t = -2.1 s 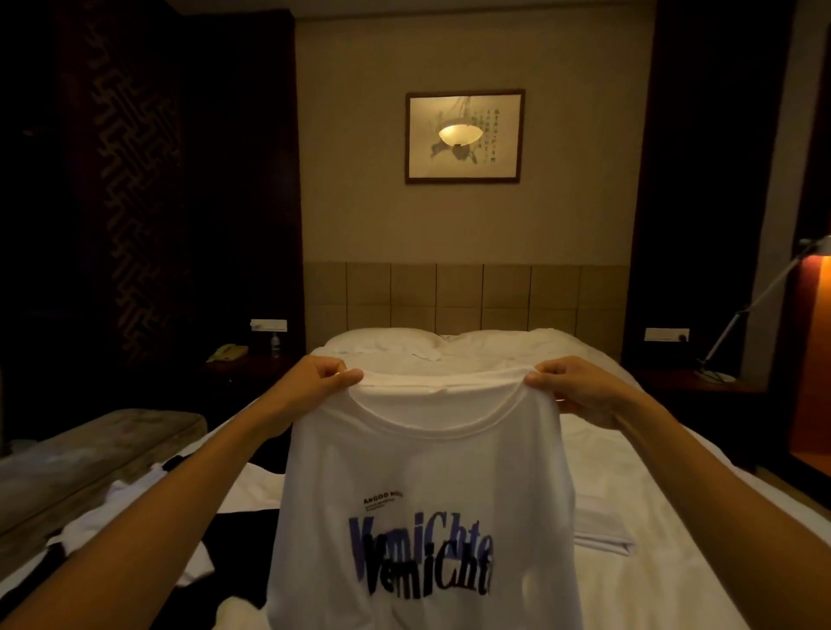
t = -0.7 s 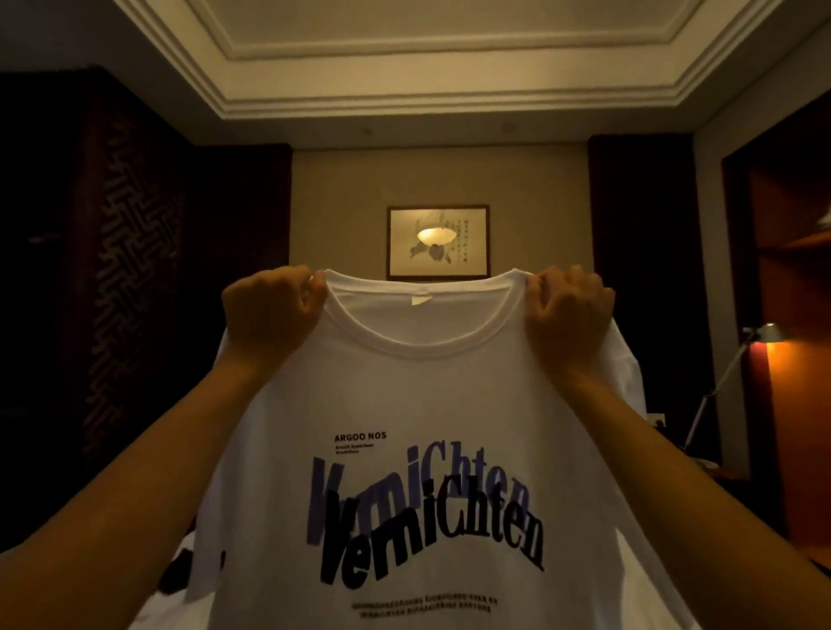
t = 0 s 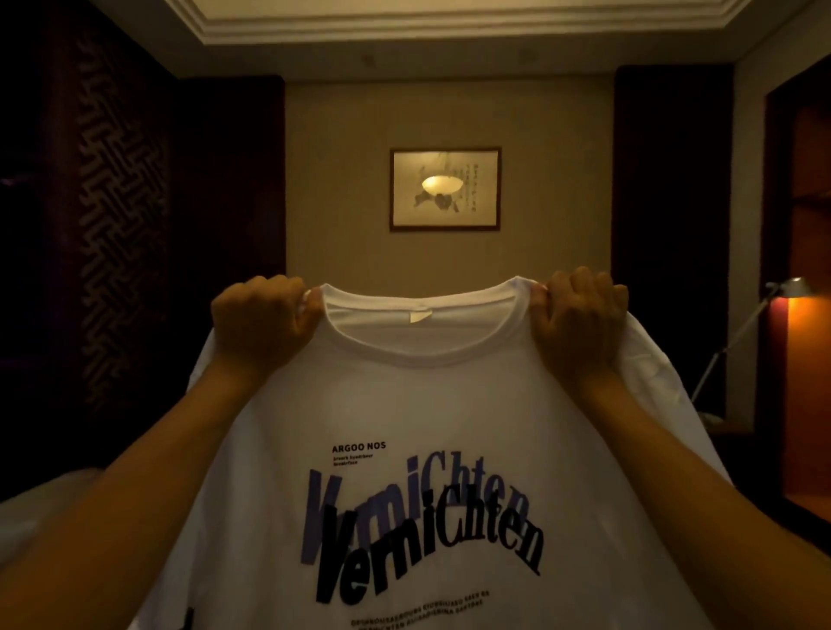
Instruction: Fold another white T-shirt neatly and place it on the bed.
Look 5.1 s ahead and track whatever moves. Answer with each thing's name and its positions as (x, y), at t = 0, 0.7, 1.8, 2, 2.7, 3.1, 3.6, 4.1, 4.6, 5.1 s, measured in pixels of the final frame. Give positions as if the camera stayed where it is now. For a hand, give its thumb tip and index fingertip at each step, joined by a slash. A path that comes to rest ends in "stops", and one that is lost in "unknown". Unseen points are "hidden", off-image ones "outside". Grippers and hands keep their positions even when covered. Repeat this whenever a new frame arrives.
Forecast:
white T-shirt with blue and black lettering: (423, 500) outside outside outside outside outside outside outside outside outside
left hand: (314, 281)/(286, 314) (349, 473)/(342, 487) (361, 518)/(360, 509) (398, 552)/(391, 537) outside outside outside outside outside outside
right hand: (547, 280)/(558, 301) (481, 474)/(485, 484) (450, 514)/(453, 509) (426, 548)/(426, 557) outside outside outside outside outside outside

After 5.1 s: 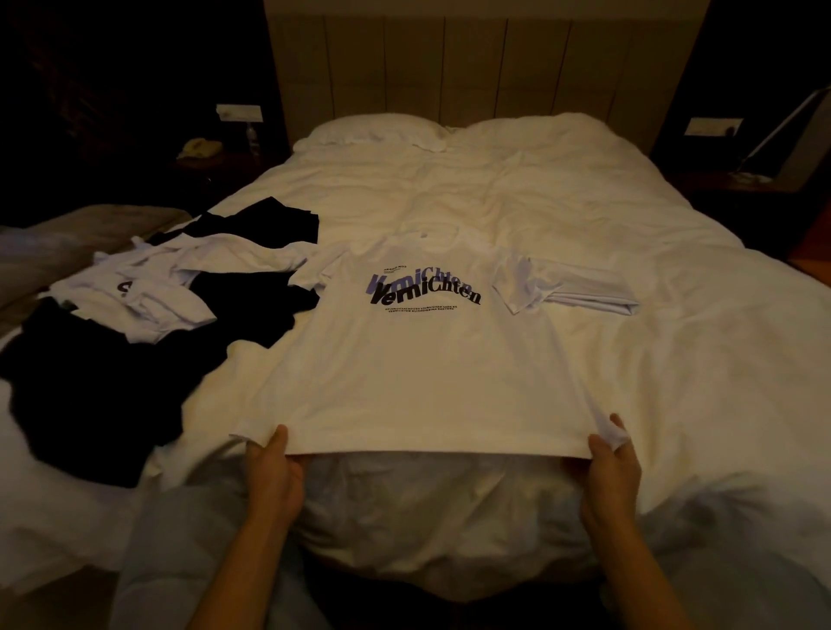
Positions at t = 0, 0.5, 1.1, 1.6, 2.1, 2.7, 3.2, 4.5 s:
white T-shirt with blue and black lettering: (423, 344) (426, 347) (421, 347) (421, 347) (415, 334) (425, 324) stops
left hand: (283, 426)/(270, 413) (332, 441)/(329, 433) (424, 388)/(416, 373) (477, 306)/(469, 288) (490, 274)/(483, 267) (513, 268)/(508, 256) (530, 274)/(521, 260) (452, 246)/(441, 226)
right hand: (593, 439)/(611, 417) (528, 449)/(527, 450) (511, 384)/(513, 377) (532, 295)/(553, 290) (539, 280)/(550, 290) (572, 238)/(575, 247) (584, 238)/(582, 234) (503, 277)/(511, 269)

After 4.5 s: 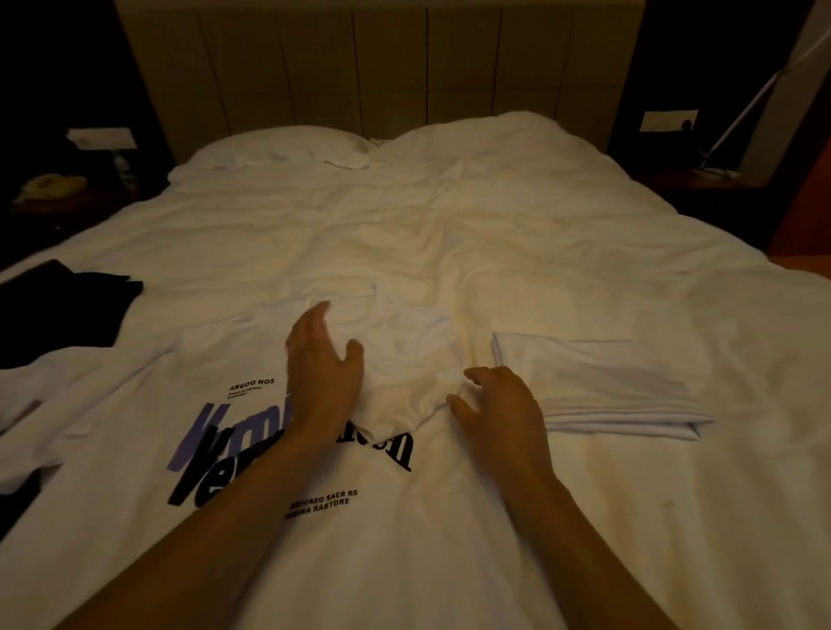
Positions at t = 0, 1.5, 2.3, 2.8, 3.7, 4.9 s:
white T-shirt with blue and black lettering: (305, 487) (310, 501) (252, 549) (237, 509) (159, 489) (92, 493)
left hand: (348, 337)/(325, 299) (401, 388)/(392, 351) (187, 419)/(174, 376) outside outside/(9, 409) outside
right hand: (451, 390)/(464, 366) (436, 418)/(442, 388) (279, 400)/(313, 359) (29, 440)/(38, 407) outside (15, 246)/(5, 260)

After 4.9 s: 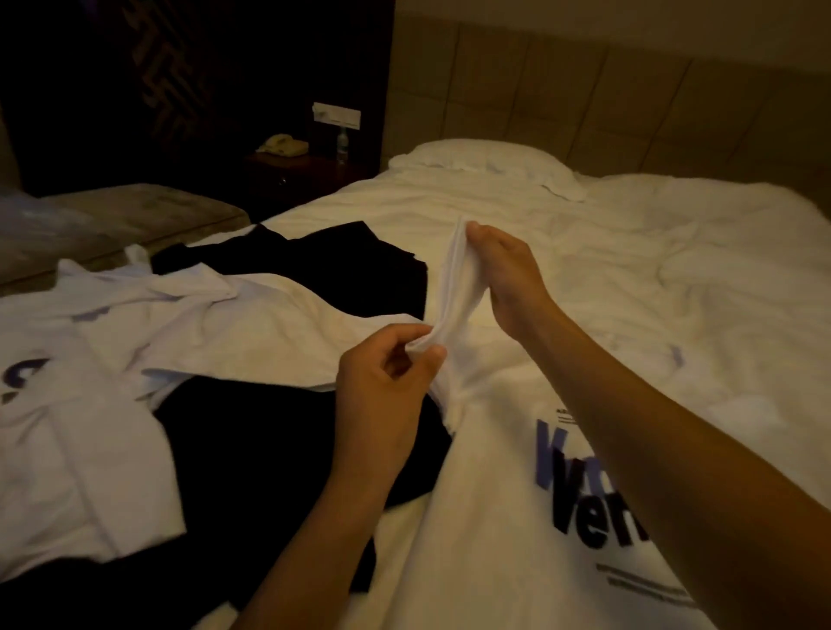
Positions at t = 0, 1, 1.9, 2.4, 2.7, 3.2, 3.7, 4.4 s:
white T-shirt with blue and black lettering: (604, 520) (615, 547) (614, 542) (607, 538) (604, 538) (617, 554) (620, 567) (612, 578)
left hand: (438, 344)/(443, 332) (480, 425)/(467, 398) (452, 416)/(454, 418) (448, 422)/(454, 419) (458, 408)/(447, 409) (515, 456)/(492, 436) (547, 526)/(549, 468) (636, 462)/(614, 413)
right hand: (464, 224)/(455, 235) (505, 332)/(511, 352) (511, 343)/(528, 358) (485, 318)/(498, 332) (479, 318)/(481, 340) (531, 362)/(536, 366) (541, 415)/(540, 389) (745, 507)/(740, 520)

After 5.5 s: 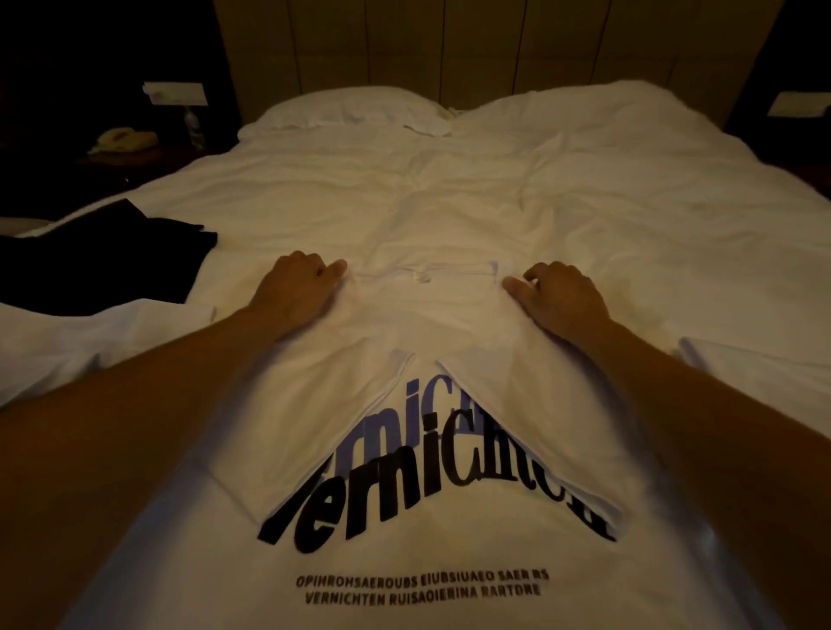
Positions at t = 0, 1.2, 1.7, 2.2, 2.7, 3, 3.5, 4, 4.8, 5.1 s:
white T-shirt with blue and black lettering: (422, 507) (428, 620) outside outside (422, 611) (424, 620) outside outside outside outside
left hand: (336, 263)/(318, 279) (231, 380)/(229, 386) (275, 618)/(286, 566) (314, 348)/(304, 331) (304, 344)/(276, 367) (319, 360)/(292, 377) (157, 397)/(145, 413) outside outside outside
right hand: (505, 277)/(529, 286) (626, 425)/(647, 426) (600, 629)/(581, 561) (542, 364)/(548, 341) (548, 349)/(580, 372) (540, 371)/(582, 378) (742, 417)/(769, 443) outside outside outside

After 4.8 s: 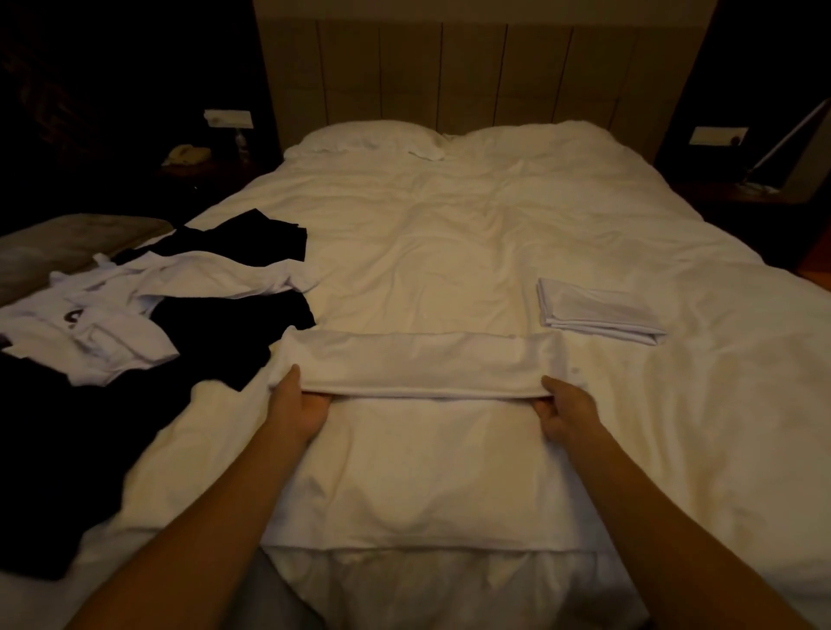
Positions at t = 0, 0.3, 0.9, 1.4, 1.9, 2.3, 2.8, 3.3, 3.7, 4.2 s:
left hand: (301, 363)/(310, 345) (292, 337)/(308, 338) (296, 336)/(295, 332) (298, 359)/(282, 343) (328, 375)/(317, 354) (341, 347)/(326, 342) (341, 324)/(326, 339) (362, 325)/(345, 343) (371, 319)/(351, 328) (347, 313)/(328, 317)
right hand: (535, 381)/(543, 370) (547, 363)/(545, 360) (553, 352)/(550, 339) (553, 364)/(568, 343) (509, 380)/(517, 363) (512, 353)/(531, 344) (511, 332)/(530, 349) (486, 329)/(496, 340) (478, 329)/(505, 328) (516, 335)/(536, 341)

